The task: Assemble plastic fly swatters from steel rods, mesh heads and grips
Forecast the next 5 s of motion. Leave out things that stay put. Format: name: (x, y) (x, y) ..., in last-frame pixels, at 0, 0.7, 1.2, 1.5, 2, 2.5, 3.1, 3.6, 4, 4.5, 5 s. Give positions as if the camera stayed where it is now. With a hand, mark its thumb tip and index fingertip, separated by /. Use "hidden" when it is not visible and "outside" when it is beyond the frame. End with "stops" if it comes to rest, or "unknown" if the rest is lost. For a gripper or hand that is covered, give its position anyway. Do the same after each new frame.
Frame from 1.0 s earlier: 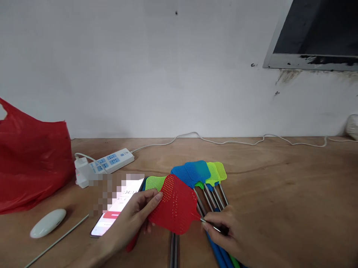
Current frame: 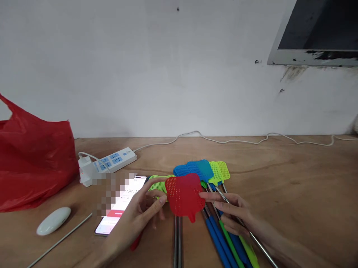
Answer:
red mesh swatter head: (184, 195) (160, 185) (163, 185) (162, 188) stops
steel rod: (246, 227) (237, 225) (201, 223) (180, 220) (181, 227) (184, 230) stops
steel rod: (212, 200) (212, 200) hidden hidden hidden hidden hidden hidden (210, 201) (211, 194) (222, 195)
blue plastic grip: (225, 243) (225, 243) (225, 243) (225, 243) (225, 243) (225, 243) (225, 243) (225, 243) (229, 251) (240, 241) (261, 245)
left hand: (169, 197)/(170, 189) (153, 187)/(155, 182) (163, 202)/(168, 201) (166, 216)/(176, 214) (168, 232)/(190, 224) (169, 232)/(191, 228) (170, 233)/(189, 231) (169, 231)/(190, 230) (170, 233)/(191, 230) (171, 232)/(193, 229) (168, 225)/(187, 219)
right hand: (212, 204)/(198, 200) (220, 184)/(220, 207) (206, 213)/(206, 181) (212, 205)/(205, 198) (212, 205)/(207, 208) (213, 203)/(208, 207) (210, 212)/(206, 209) (214, 214)/(206, 210) (216, 215)/(207, 209) (219, 210)/(212, 202) (219, 193)/(209, 184)

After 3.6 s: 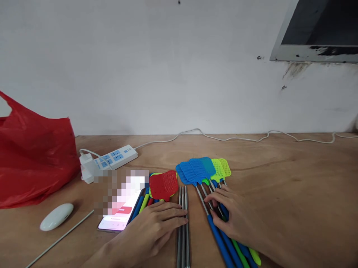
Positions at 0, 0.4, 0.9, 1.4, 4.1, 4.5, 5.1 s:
blue mesh swatter head: (196, 170) (196, 169) (194, 164) (200, 162) (235, 161) (235, 167) (234, 173)
steel rod: hidden (211, 198) (212, 190) (224, 191) (219, 196) (207, 195) (195, 204)
blue plastic grip: (230, 246) (231, 245) (243, 236) (264, 239) (201, 239) (184, 218) (167, 220)
left hand: (171, 226)/(192, 225) (171, 228)/(193, 225) (173, 227)/(195, 224) (170, 220)/(189, 214) (185, 224)/(184, 226) (190, 221)/(190, 223) (178, 215)/(174, 226)
right hand: (215, 209)/(207, 206) (217, 211)/(208, 205) (220, 205)/(214, 198) (220, 189)/(210, 180) (224, 180)/(220, 186) (217, 195)/(205, 198) (208, 196)/(205, 200)

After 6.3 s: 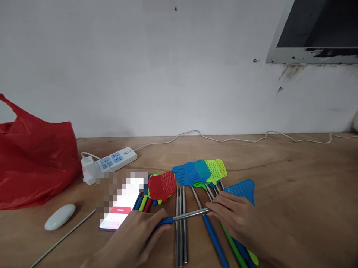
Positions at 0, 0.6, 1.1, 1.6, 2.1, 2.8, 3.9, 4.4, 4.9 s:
blue mesh swatter head: (241, 191) (234, 188) (225, 194) (225, 192) (243, 199) (226, 164) (179, 188) (177, 200) (172, 205)
steel rod: (192, 214) (192, 214) (187, 210) (187, 209) (194, 225) (221, 226) (236, 223) (222, 223) (228, 234)
blue plastic grip: (161, 223) (163, 226) (156, 222) (156, 223) (169, 236) (152, 213) (140, 230) stops
left hand: (169, 222)/(167, 230) (172, 224)/(170, 234) (166, 219)/(164, 228) (170, 218)/(164, 233) (179, 232)/(177, 241) (158, 208)/(148, 224) (154, 191)/(161, 169) (161, 192)/(163, 197) (155, 195)/(155, 199)
right hand: (211, 209)/(204, 213) (213, 213)/(202, 206) (220, 184)/(217, 177) (221, 179)/(220, 169) (201, 225)/(191, 214) (234, 195)/(218, 195) (206, 201)/(213, 221) (201, 210)/(208, 224) (201, 219)/(217, 246)

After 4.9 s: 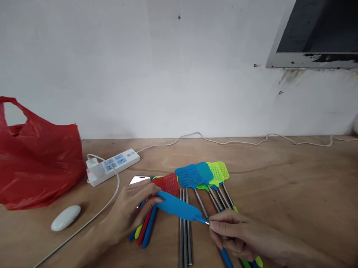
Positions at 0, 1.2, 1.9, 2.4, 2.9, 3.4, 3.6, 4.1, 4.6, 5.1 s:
blue mesh swatter head: (178, 206) (166, 193) (167, 186) stops
steel rod: (232, 236) (237, 211) (240, 210) (217, 212) (206, 229) (194, 228) (194, 228) (193, 228) (197, 227) (197, 227)
left hand: (160, 197)/(160, 201) (162, 179)/(163, 185) (159, 203)/(175, 192) (163, 205)/(177, 194) (168, 207)/(178, 200) (174, 223)/(186, 206) (180, 247)/(195, 219) (185, 257)/(199, 223) (180, 231)/(187, 218) (181, 233)/(187, 223)
right hand: (206, 221)/(221, 248) (216, 181)/(214, 191) (220, 176)/(216, 189) (211, 187)/(204, 186) (205, 213)/(197, 198) (221, 191)/(238, 207) (231, 204)/(257, 226) (221, 198)/(219, 193) (224, 190)/(218, 185) (224, 193)/(220, 207)

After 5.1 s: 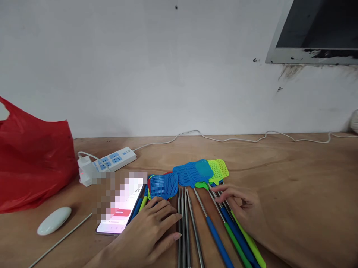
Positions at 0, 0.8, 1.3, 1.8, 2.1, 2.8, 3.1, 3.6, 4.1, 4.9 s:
blue fly swatter with steel rod and blue grip: (201, 204) (201, 204) (201, 204) (205, 203) (208, 202) (215, 189) (217, 188) (218, 191) (221, 199) (191, 195)
left hand: (179, 235)/(186, 223) (179, 233)/(186, 224) (178, 233)/(187, 223) (173, 213)/(175, 218) (168, 209)/(155, 227) (154, 208)/(163, 190) (150, 209)/(167, 204) (152, 206)/(170, 205) (156, 202)/(167, 206) (169, 211)/(175, 209)
right hand: (224, 191)/(220, 205) (228, 193)/(218, 203) (214, 206)/(210, 208) (212, 218)/(202, 206) (217, 215)/(209, 212) (219, 198)/(216, 198) (218, 191)/(216, 190) (221, 196)/(209, 186) (217, 186)/(212, 191) (208, 237)/(195, 236)

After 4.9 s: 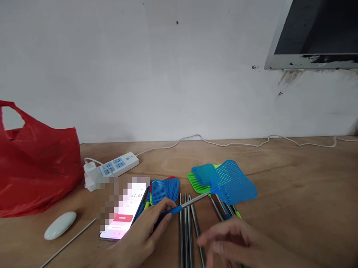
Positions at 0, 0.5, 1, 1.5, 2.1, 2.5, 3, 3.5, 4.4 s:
blue fly swatter with steel rod and blue grip: (193, 201) (196, 209) (198, 215) (195, 218) (195, 228) (196, 231) (198, 230) (193, 215) (193, 218)
left hand: (171, 217)/(177, 215) (172, 218)/(180, 216) (170, 224)/(173, 230) (163, 226)/(164, 232) (168, 234)/(167, 246) (171, 237)/(168, 245) (159, 244)/(158, 254) (149, 236)/(151, 244) (169, 231)/(171, 240)
right hand: (210, 245)/(197, 244) (210, 204)/(209, 207) (225, 206)/(218, 212) (227, 210)/(221, 214) (212, 225)/(212, 224) (215, 222)/(213, 232) (227, 218)/(222, 226) (237, 201)/(226, 188) (232, 183)/(231, 188)

